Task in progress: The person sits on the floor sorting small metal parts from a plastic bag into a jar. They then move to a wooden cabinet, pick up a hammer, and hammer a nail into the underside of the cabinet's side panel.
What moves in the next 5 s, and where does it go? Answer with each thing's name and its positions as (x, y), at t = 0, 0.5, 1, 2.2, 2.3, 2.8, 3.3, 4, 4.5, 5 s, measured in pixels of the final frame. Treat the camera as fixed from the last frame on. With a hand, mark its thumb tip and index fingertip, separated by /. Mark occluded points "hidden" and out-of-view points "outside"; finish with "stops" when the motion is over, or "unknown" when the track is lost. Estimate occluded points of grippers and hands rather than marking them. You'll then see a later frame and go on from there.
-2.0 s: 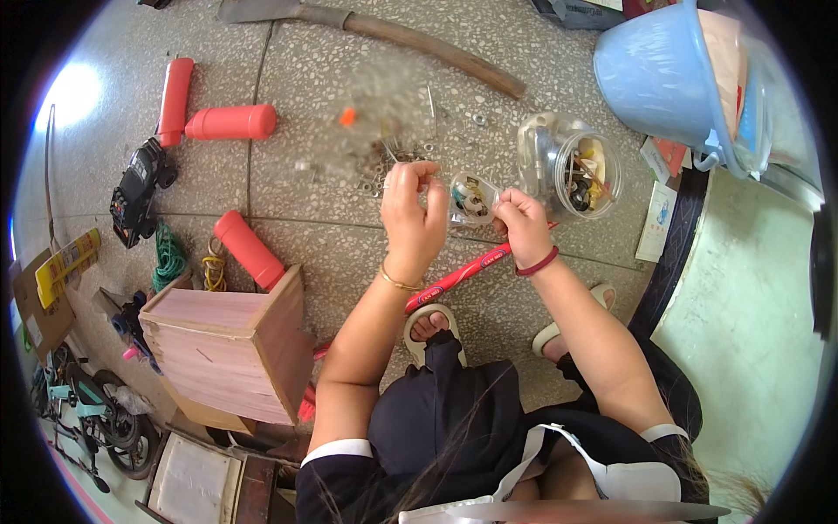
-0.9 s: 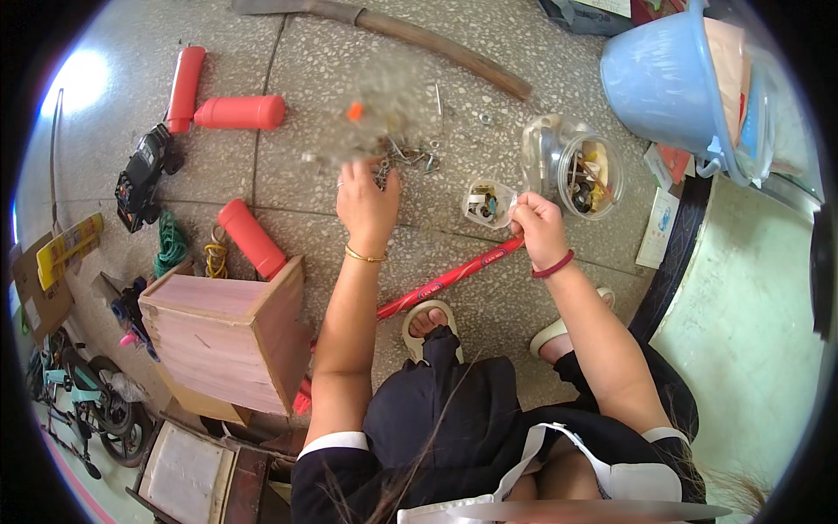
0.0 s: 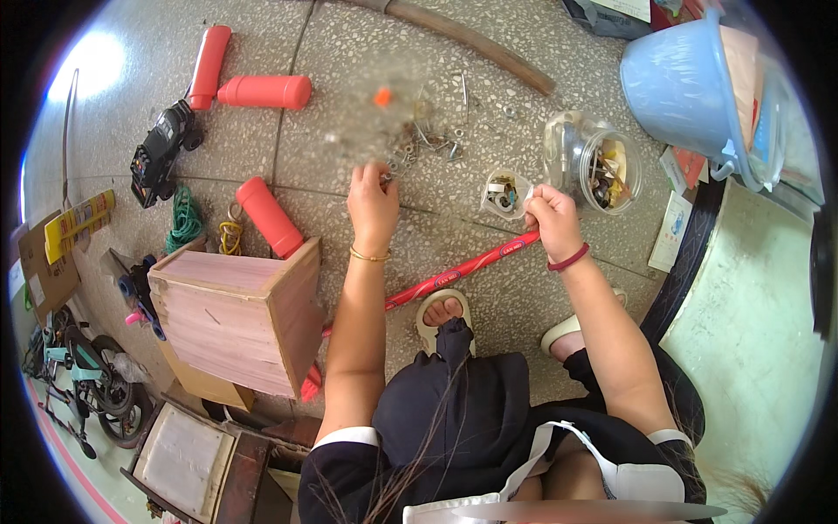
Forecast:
small clear plastic bag of metal parts: (505, 194) (505, 192) (504, 192) (509, 190) (510, 191) (502, 188) (529, 185) (530, 208) (522, 207) (522, 205)
handful of screws and bolts: (429, 139) (429, 139) (420, 128) (497, 192) (500, 192) hidden hidden hidden hidden hidden
left hand: (392, 182)/(384, 171) (434, 170)/(396, 133) (436, 128)/(427, 116) (510, 190)/(503, 183) (510, 191)/(504, 184) (479, 162)/(475, 152) (490, 242)/(490, 239) (500, 155)/(497, 144) (519, 114)/(518, 109) (519, 173)/(513, 154)
right hand: (526, 200)/(530, 210) (525, 199)/(530, 210) (526, 200)/(529, 210) (516, 189)/(516, 198) (516, 190)/(517, 199) (520, 190)/(521, 200) (552, 205)/(551, 213) (550, 232)/(550, 240) (539, 229)/(539, 238) (542, 227)/(543, 235)

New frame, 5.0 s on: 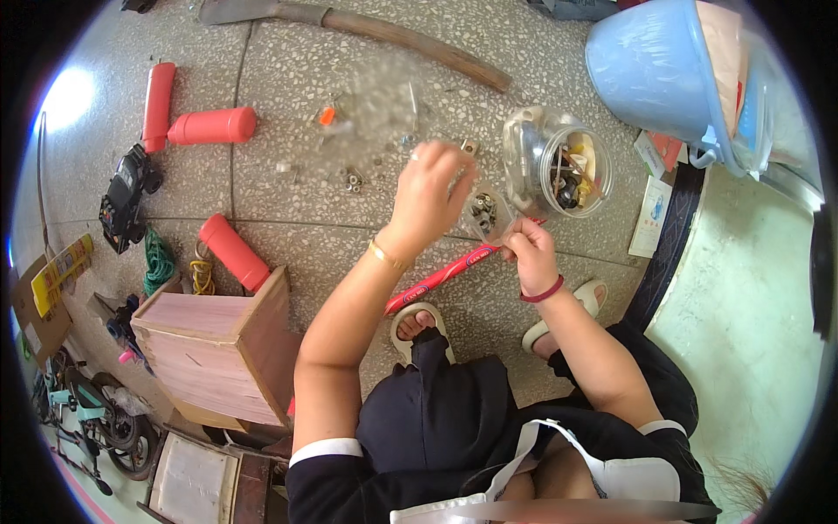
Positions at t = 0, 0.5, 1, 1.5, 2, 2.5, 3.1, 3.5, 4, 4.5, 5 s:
small clear plastic bag of metal parts: (486, 214) (488, 215) (489, 215) (500, 223) (476, 204) stops
left hand: (477, 183)/(469, 163) (454, 153)/(458, 146) (477, 193)/(471, 194) (477, 218)/(483, 201) (449, 100)/(446, 91) (422, 135)/(394, 109) (412, 134)/(405, 134) (462, 168)/(450, 153) (442, 135)/(444, 131) (404, 153)/(397, 136) (405, 149)/(407, 142)
right hand: (509, 234)/(509, 243) (506, 236)/(508, 245) (507, 232)/(508, 242) (517, 227)/(516, 235) (500, 221)/(505, 231) (501, 226)/(502, 233) (496, 223)/(499, 232) stops

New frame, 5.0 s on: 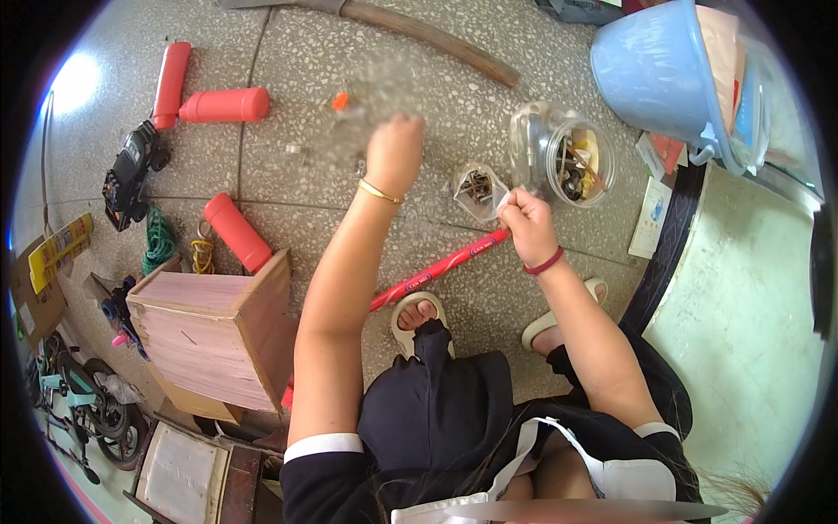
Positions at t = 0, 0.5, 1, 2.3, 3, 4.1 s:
small orange plastic part: (340, 101) (340, 101) (340, 101) hidden hidden (475, 190)
left hand: (412, 138)/(415, 132) (482, 194)/(486, 171) (483, 201)/(486, 182) (395, 145)/(390, 127) (384, 147)/(387, 140) (401, 151)/(397, 145)
right hand: (501, 208)/(505, 217) (501, 205)/(503, 215) (504, 203)/(514, 211) (493, 198)/(501, 203) stops

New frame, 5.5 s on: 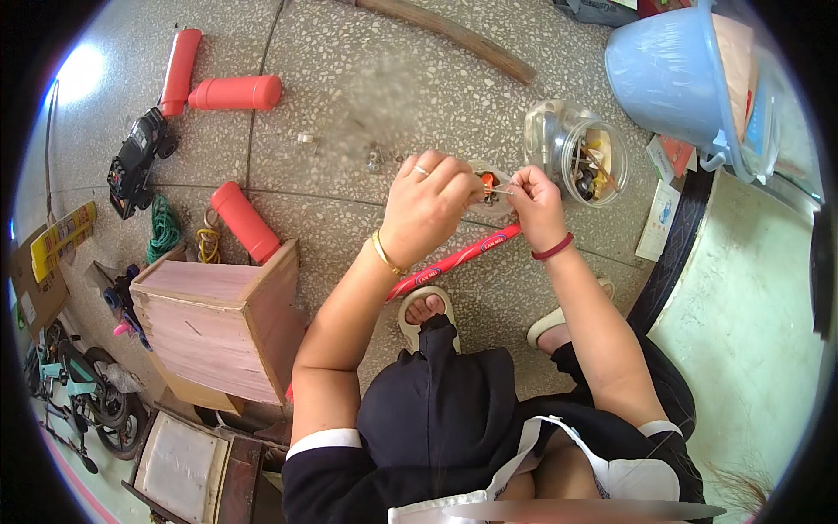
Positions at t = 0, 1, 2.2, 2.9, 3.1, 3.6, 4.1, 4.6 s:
small clear plastic bag of metal parts: (490, 189) (478, 185) (478, 186) (455, 179) (480, 186) (487, 189) (480, 188) (479, 189)
left hand: (467, 185)/(468, 184) (361, 124)/(356, 120) (405, 165)/(409, 157) (498, 193)/(500, 189) (442, 145)/(438, 137) (464, 165)/(462, 156) (430, 167)/(418, 156) (419, 158)/(412, 158)

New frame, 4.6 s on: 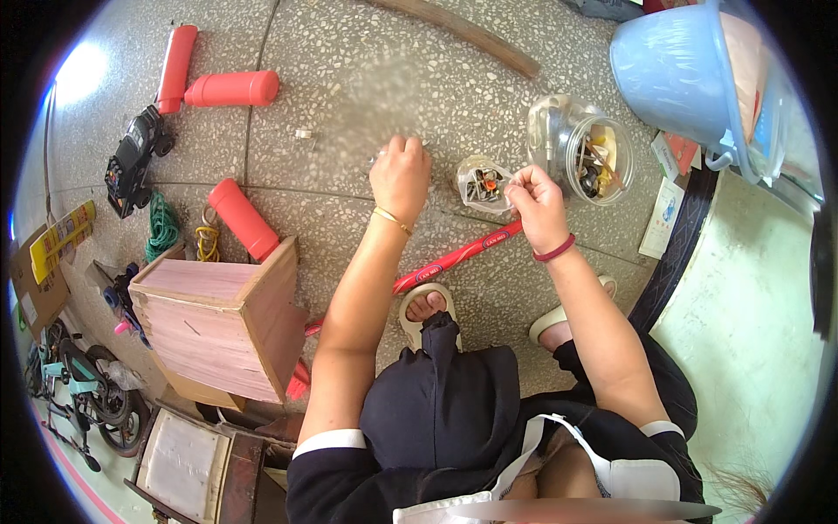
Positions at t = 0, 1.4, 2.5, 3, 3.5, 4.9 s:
small clear plastic bag of metal parts: (483, 185) (479, 164) (483, 182) (492, 185) (500, 188) (482, 181)
left hand: (422, 153)/(416, 153) (495, 193)/(499, 190) (412, 173)/(413, 166) (411, 170)/(412, 164) (481, 178)/(481, 172) (410, 179)/(402, 171)

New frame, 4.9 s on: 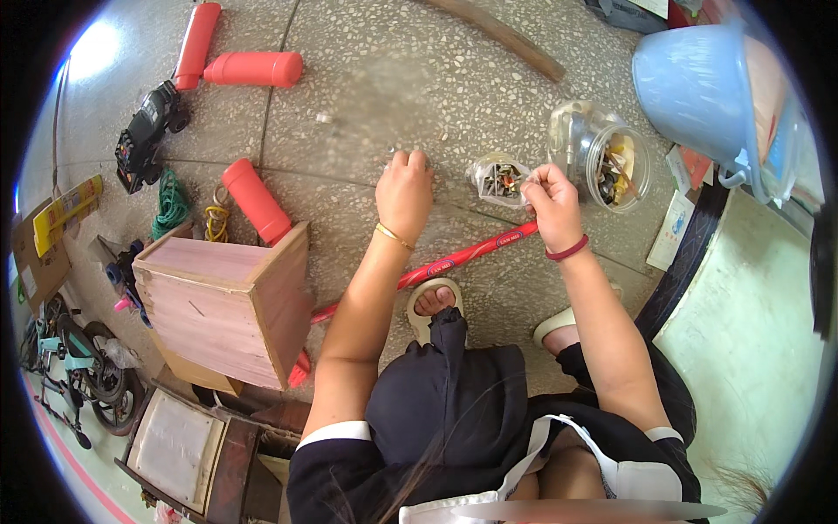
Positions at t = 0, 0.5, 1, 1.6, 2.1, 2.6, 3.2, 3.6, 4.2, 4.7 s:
small clear plastic bag of metal parts: (501, 179) (503, 182) (505, 183) (504, 183) (506, 187) (508, 186) (478, 173) (506, 182) (482, 174) (504, 188)
small white ring fitting: (323, 118) (323, 118) (323, 118) (323, 118) (323, 118) (323, 118) (323, 118) (359, 127) (428, 150) (495, 179)
left hand: (429, 173)/(421, 164) (447, 182)/(445, 174) (412, 166)/(399, 144) (403, 155)/(402, 148) (425, 165)/(426, 160) (467, 158)/(469, 155) (514, 202)/(521, 195) (340, 128)/(330, 105) (522, 208)/(530, 194) (466, 206)/(476, 200)
right hand: (524, 183)/(530, 186) (529, 195)/(535, 199) (528, 196)/(534, 196) (523, 196)/(531, 196) (527, 201)/(534, 203) (526, 199)/(535, 202) (526, 197)/(533, 199) (528, 196)/(534, 198) (528, 191)/(533, 197) (535, 188)/(538, 194)

